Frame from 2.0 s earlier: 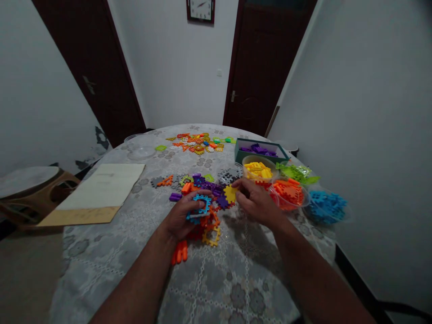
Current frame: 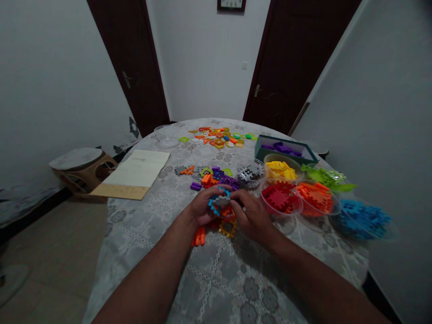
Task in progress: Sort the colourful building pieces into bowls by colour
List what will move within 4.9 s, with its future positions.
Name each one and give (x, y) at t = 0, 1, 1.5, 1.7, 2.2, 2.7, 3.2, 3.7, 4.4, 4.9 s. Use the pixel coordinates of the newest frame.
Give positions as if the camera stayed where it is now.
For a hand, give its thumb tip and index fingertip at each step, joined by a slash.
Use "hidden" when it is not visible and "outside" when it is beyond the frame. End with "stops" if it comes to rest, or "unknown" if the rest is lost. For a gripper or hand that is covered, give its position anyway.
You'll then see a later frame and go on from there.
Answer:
blue toothed frame: (222, 195) (222, 188) (222, 189) (223, 190) (230, 190) (332, 186) (354, 206) hidden hidden hidden
orange toothed frame: hidden hidden hidden hidden hidden (227, 194) (227, 192) (229, 194) (240, 193) (313, 190)
left hand: (225, 192)/(230, 188) (221, 186)/(226, 179) (221, 183)/(229, 187) (223, 186)/(228, 189) (230, 192)/(232, 196) (225, 198)/(229, 185) (226, 197)/(227, 180) (227, 197)/(228, 183) (228, 198)/(230, 182) (223, 183)/(225, 183)
right hand: (233, 203)/(228, 203) (266, 161)/(262, 158) (229, 196)/(222, 193) (227, 202)/(225, 198) (236, 201)/(233, 200) (346, 195)/(339, 192) (367, 205)/(352, 200) (306, 214)/(294, 203) (247, 204)/(238, 199) (324, 191)/(315, 190)

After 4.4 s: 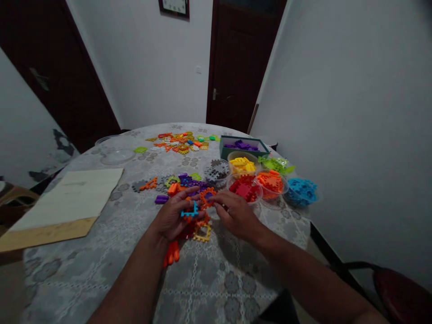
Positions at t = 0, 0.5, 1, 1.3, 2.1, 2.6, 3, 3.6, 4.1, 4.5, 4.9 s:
blue toothed frame: (190, 210) (186, 208) (188, 207) (187, 208) (251, 178) (313, 185) (305, 187) hidden hidden hidden hidden
orange toothed frame: (208, 197) (268, 178) hidden hidden hidden hidden hidden hidden hidden hidden hidden
small orange toothed piece: hidden hidden (189, 218) (188, 219) (183, 205) (188, 207) (188, 206) (189, 205) (198, 205) (269, 174) (265, 178)
left hand: (197, 205)/(198, 189) (190, 190)/(193, 191) (182, 185)/(194, 191) (179, 184)/(194, 191) (184, 205)/(190, 185) (194, 200)/(193, 183) (192, 193)/(194, 184) (189, 193)/(193, 188) (188, 191)/(191, 193) (182, 189)/(188, 190) (181, 188)/(185, 189)
right hand: (216, 206)/(207, 203) (275, 178)/(269, 178) (246, 196)/(240, 192) (196, 220)/(188, 211) (254, 188)/(252, 186) (325, 189)/(319, 187) (321, 192)/(315, 191) (238, 218)/(227, 208) (211, 210)/(204, 209) (275, 174)/(271, 171) (271, 180)/(268, 181)

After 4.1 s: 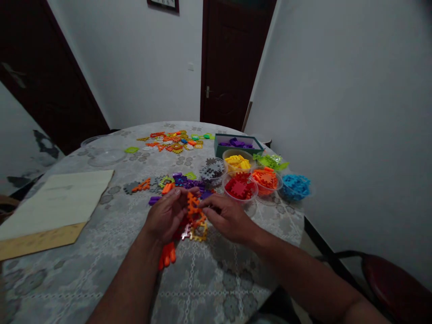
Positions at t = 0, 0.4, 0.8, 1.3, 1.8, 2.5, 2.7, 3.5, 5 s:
small orange toothed piece: (193, 205) (263, 171) (260, 174) hidden hidden hidden hidden hidden hidden
yellow toothed ring piece: hidden hidden hidden (162, 236) (169, 234) (172, 228) hidden hidden (168, 219)
orange triple-tube piece: (167, 256) (167, 256) (167, 256) (167, 256) (167, 257) (171, 235) (168, 231) (180, 224) (170, 214)
red toothed square: (185, 231) (185, 231) (185, 231) (185, 231) (185, 231) (178, 217) hidden hidden hidden
left hand: (183, 191)/(186, 193) (177, 189)/(182, 190) (175, 188)/(180, 189) (151, 186)/(156, 187) (173, 278)/(164, 226) (178, 230)/(175, 210) (175, 227)/(173, 207) (181, 226)/(180, 203) (166, 223)/(173, 203)
right hand: (207, 209)/(200, 208) (270, 171)/(266, 167) (266, 177)/(263, 178) (219, 227)/(212, 214) (196, 223)/(203, 198) (183, 225)/(180, 213) (173, 222)/(165, 220) (184, 206)/(179, 217) (177, 221)/(168, 214)

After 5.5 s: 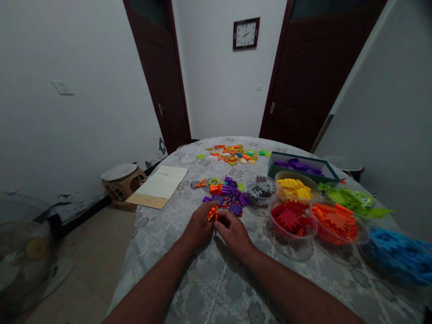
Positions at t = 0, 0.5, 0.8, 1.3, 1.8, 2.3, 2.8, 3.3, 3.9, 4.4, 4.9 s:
orange toothed open square: hidden (227, 206) (233, 200) (232, 200) (279, 183) (326, 213) hidden hidden hidden hidden hidden
yellow toothed square frame: hidden hidden hidden hidden hidden hidden hidden hidden (229, 210) (232, 220) (232, 221)
yellow toothed ring piece: (212, 214) (218, 208) (217, 199) (213, 197) (216, 201) (220, 201) (224, 205) (228, 213) (301, 173) hidden hidden
orange triple-tube piece: (214, 211) (218, 205) (216, 195) (214, 194) (213, 194) (216, 196) (218, 201) (220, 201) (225, 204) (227, 209) (231, 223)
purple triple-tube piece: hidden hidden hidden (215, 213) (210, 210) (212, 210) (215, 215) (217, 221) (218, 216) (220, 225) (221, 228)
left hand: (211, 220)/(219, 205) (225, 212)/(225, 202) (228, 203)/(223, 193) (223, 199)/(219, 192) (214, 190)/(219, 189) (217, 195)/(221, 190) (221, 196)/(224, 193) (226, 200)/(230, 201) (223, 199)/(231, 198) (231, 220)/(237, 208) (234, 240)/(245, 224)
right hand: (216, 223)/(213, 215) (225, 210)/(222, 211) (234, 202)/(233, 203) (237, 200)/(232, 201) (289, 189)/(282, 182) (342, 210)/(335, 204) (263, 216)/(257, 207) (235, 210)/(233, 209) (307, 177)/(306, 177) (256, 203)/(249, 197) (234, 224)/(227, 218)

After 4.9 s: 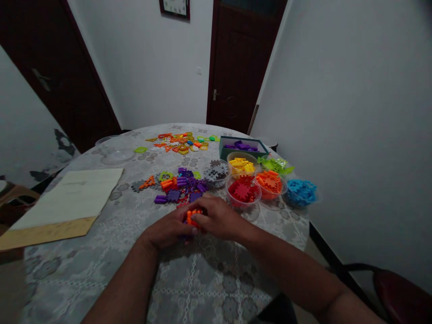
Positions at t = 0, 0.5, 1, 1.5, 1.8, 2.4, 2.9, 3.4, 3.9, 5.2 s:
yellow toothed square frame: (194, 215) (194, 216) (194, 215) (193, 211) (193, 210) (196, 212) (198, 213) (247, 157) hidden hidden
orange triple-tube piece: (194, 217) (246, 173) (269, 179) hidden hidden hidden hidden hidden hidden hidden
purple triple-tube piece: (183, 227) (185, 230) (185, 227) (184, 224) (185, 223) (191, 221) (191, 223) (183, 209) (182, 207) hidden
left hand: (200, 233)/(208, 213) (199, 222)/(203, 210) (199, 220)/(203, 205) (195, 217)/(201, 199) (190, 219)/(200, 196) (193, 224)/(203, 193) (194, 228)/(206, 196) (187, 202)/(191, 186) (185, 196)/(187, 183) (143, 196)/(143, 192)
right hand: (197, 217)/(188, 214) (251, 171)/(248, 166) (269, 165)/(268, 167) (265, 168)/(263, 167) (265, 171)/(261, 173) (208, 206)/(202, 200) (205, 208)/(200, 207) (250, 156)/(249, 153) (191, 210)/(184, 203) (181, 223)/(181, 200)

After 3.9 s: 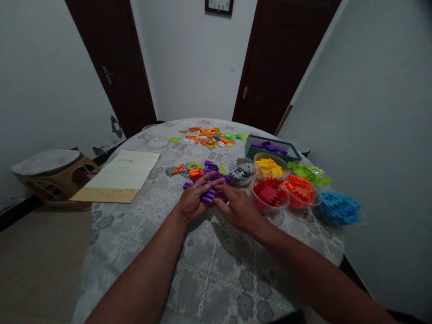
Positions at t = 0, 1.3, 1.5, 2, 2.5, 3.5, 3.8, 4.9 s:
lime green toothed frame: (193, 167) (193, 167) (193, 167) (193, 167) (197, 168) (208, 173) (212, 180) (208, 184)
orange triple-tube piece: (195, 174) (195, 174) (195, 174) (195, 174) (199, 177) (211, 185) (215, 193) (210, 195)
purple tube piece: (188, 186) (188, 186) (188, 186) (188, 186) (188, 186) (194, 207) (197, 210) hidden
solid purple toothed square: (200, 184) (200, 184) (200, 184) (200, 184) (200, 184) (203, 200) (207, 204) hidden
orange toothed triangle: (178, 169) (178, 169) (178, 169) hidden hidden (180, 200) (180, 199) (178, 196)
left hand: (213, 186)/(215, 174) (176, 179)/(175, 176) (175, 179)/(170, 172) (188, 161)/(178, 161) unknown
right hand: (217, 199)/(212, 192) (205, 210)/(207, 189) (206, 207)/(211, 187) (207, 205)/(215, 184) (205, 206)/(213, 186) (204, 209)/(209, 189) (207, 209)/(209, 189) (213, 212)/(208, 190)

